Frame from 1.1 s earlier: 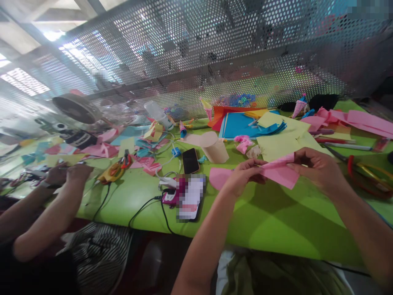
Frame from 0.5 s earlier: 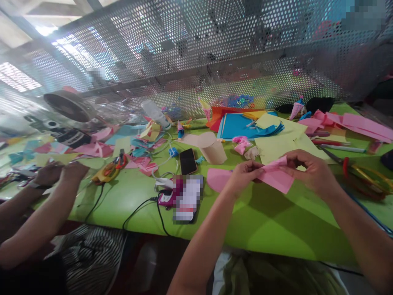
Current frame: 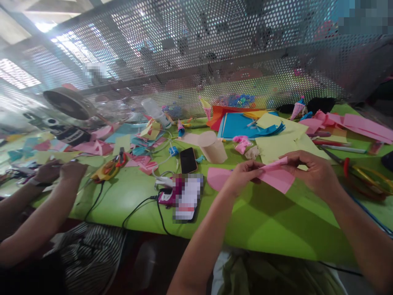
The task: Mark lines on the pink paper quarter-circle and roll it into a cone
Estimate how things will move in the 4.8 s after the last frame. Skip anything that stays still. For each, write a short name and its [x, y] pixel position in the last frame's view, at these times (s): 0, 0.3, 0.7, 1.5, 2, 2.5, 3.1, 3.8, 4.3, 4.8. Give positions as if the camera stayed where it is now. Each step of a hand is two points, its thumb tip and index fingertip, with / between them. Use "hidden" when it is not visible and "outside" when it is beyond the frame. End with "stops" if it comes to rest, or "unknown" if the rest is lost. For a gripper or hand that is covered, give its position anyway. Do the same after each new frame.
pink paper quarter-circle: [277, 174] [276, 175] [276, 175] [278, 176] [273, 168] [274, 163] [278, 163] [282, 159] stops
left hand: [268, 172]/[265, 169] [267, 172]/[265, 169] [266, 172]/[265, 168] [271, 173]/[270, 172] [265, 166]/[263, 165] [269, 169]/[267, 165] [270, 172]/[271, 164] [268, 165]/[261, 165] [267, 165]/[263, 162] [264, 162]/[260, 160]
right hand: [282, 166]/[282, 163] [282, 168]/[282, 168] [284, 167]/[283, 165] [284, 168]/[282, 164] [288, 164]/[286, 152] [279, 167]/[280, 166] [284, 165]/[290, 165] [287, 160]/[297, 153] [286, 160]/[297, 153] [284, 163]/[289, 156]

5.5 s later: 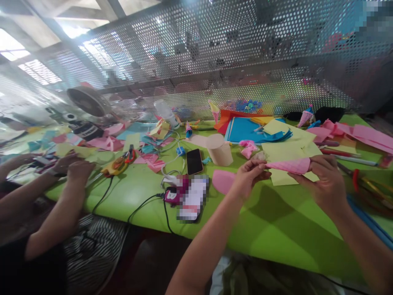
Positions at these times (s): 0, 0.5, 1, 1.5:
pink paper quarter-circle: [292, 166] [292, 167] [293, 165] [284, 172]
left hand: [267, 165]/[264, 164] [265, 163]/[265, 165] [265, 164]/[266, 164] [279, 185]/[274, 160]
right hand: [292, 170]/[299, 172] [292, 170]/[301, 172] [293, 169]/[301, 171] [287, 175]/[289, 173]

